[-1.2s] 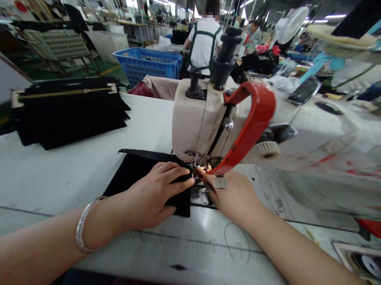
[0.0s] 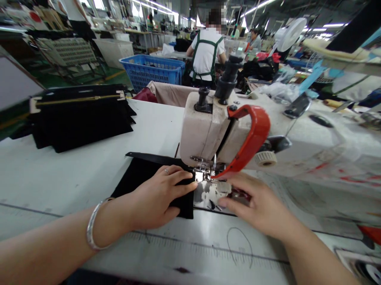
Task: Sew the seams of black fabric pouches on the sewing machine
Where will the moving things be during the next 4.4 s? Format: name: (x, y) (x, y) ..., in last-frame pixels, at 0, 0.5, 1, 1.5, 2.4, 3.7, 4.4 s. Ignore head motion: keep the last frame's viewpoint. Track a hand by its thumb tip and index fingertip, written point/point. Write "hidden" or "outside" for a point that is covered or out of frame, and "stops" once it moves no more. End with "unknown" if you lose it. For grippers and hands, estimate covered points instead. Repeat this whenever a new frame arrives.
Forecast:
black fabric zipper pouch: (152, 178) (156, 179) (157, 172) (161, 176) (160, 175) (159, 160) (157, 148)
metal thread snips: (238, 195) (213, 229) (203, 229) (217, 237) (209, 229) (204, 214) (204, 207)
left hand: (171, 204)/(198, 186) (174, 193)/(195, 184) (177, 192)/(197, 183) (183, 204)/(195, 210) (186, 205)/(193, 206) (187, 191)/(193, 194) (189, 169)/(196, 171)
right hand: (224, 196)/(222, 191) (212, 207)/(193, 202) (209, 219)/(189, 210) (218, 218)/(199, 218) (206, 219)/(194, 215) (206, 208)/(194, 196) (204, 195)/(195, 185)

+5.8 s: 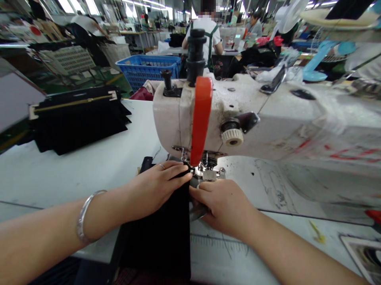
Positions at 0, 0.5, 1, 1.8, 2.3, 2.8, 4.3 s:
black fabric zipper pouch: (158, 222) (159, 208) (162, 211) (162, 209) (162, 207) (162, 209) (162, 201)
metal thread snips: (199, 211) outside outside outside outside outside outside
left hand: (174, 186)/(188, 181) outside/(185, 257) outside/(184, 273) (161, 276)/(175, 270) (162, 275)/(182, 270) (169, 277)/(181, 274) (178, 234)/(192, 215)
right hand: (204, 207)/(192, 195) (194, 278)/(195, 280) outside/(184, 278) outside/(187, 279) outside/(187, 280) outside/(187, 283) (189, 266)/(180, 260)

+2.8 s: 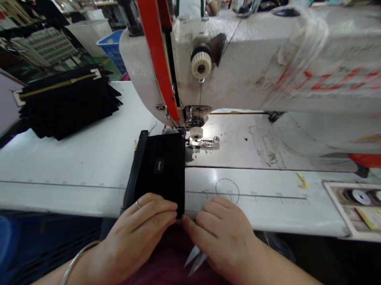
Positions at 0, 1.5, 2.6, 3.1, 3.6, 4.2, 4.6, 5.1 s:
black fabric zipper pouch: (157, 173) (158, 167) (155, 135) (155, 125) (151, 122) (147, 117) (148, 167) (147, 169)
metal thread snips: (197, 258) (191, 235) (191, 189) (190, 174) (189, 172) (190, 172) (190, 175) (193, 176)
left hand: (167, 219)/(178, 218) (172, 189)/(185, 175) (165, 167)/(176, 169) (173, 148)/(179, 150) unknown
right hand: (194, 224)/(184, 223) (185, 213)/(178, 210) (189, 178)/(178, 176) (191, 165)/(180, 156) (189, 160)/(181, 155) (188, 163)/(181, 158) (195, 164)/(181, 158) (200, 166)/(182, 161)

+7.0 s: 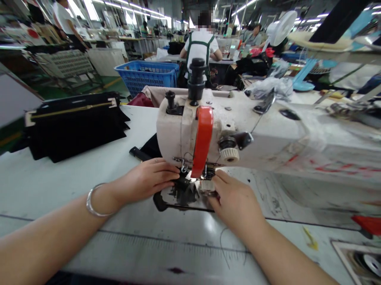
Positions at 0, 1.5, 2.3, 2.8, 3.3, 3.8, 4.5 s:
black fabric zipper pouch: (152, 153) (149, 156) (148, 156) (145, 155) (142, 219) outside outside
metal thread snips: (211, 194) (199, 193) (197, 199) (199, 199) outside (169, 266) outside
left hand: (175, 183)/(180, 178) (183, 177)/(186, 178) (184, 177)/(185, 180) (171, 182)/(181, 183) (108, 202)/(99, 191) (102, 273)/(117, 258) outside
right hand: (210, 186)/(210, 190) (204, 188)/(192, 183) (204, 191)/(192, 185) (203, 192)/(190, 184) outside/(138, 257) (148, 263)/(144, 263) outside

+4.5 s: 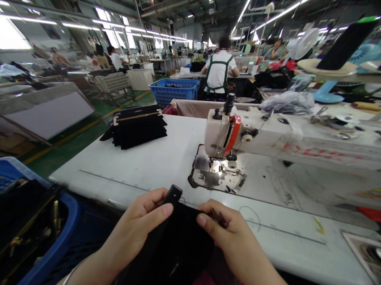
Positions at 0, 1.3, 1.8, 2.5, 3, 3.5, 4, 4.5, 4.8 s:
black fabric zipper pouch: (139, 123) (139, 123) (136, 122) (144, 167) (157, 185) (153, 200) (153, 186) (173, 203) (172, 230)
metal thread snips: (218, 217) (253, 205) (252, 205) (252, 206) (205, 222) (190, 203) (192, 183) (211, 205) (232, 212)
right hand: (198, 216)/(196, 225) (237, 198)/(233, 197) unknown

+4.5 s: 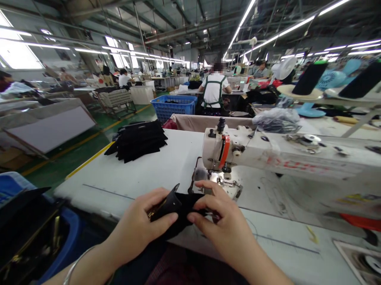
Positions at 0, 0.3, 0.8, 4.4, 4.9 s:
black fabric zipper pouch: (176, 214) (179, 241) (206, 243) (187, 182) (192, 179)
metal thread snips: (210, 214) (227, 218) (253, 221) (201, 201) (205, 197)
left hand: (175, 214)/(177, 207) (177, 208)/(180, 191) (186, 209)/(185, 197) unknown
right hand: (192, 215)/(194, 216) (202, 223)/(217, 230) (224, 213)/(231, 234) (205, 192)/(197, 185) (211, 189)/(202, 182)

